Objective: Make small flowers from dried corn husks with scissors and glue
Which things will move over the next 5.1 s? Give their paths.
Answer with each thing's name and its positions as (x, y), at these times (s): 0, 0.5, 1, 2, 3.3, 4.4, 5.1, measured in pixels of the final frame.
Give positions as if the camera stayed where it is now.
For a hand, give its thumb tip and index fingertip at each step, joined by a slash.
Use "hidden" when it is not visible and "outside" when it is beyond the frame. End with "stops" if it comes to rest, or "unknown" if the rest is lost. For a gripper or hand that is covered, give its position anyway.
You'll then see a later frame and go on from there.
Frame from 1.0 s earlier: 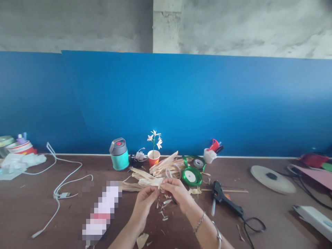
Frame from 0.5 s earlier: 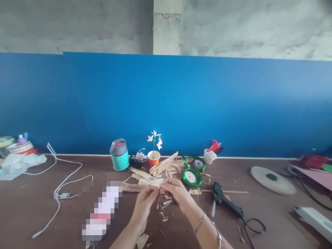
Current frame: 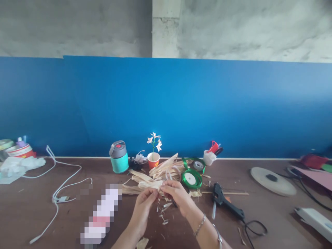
black hot glue gun: (223, 199) (223, 199) (220, 196) (174, 201) (172, 207) stops
right hand: (160, 186)/(163, 191) (158, 191)/(159, 192) (226, 198)/(221, 193) (171, 204)/(173, 208) (176, 208)/(171, 206) (178, 210)/(174, 208) (179, 210)/(175, 210)

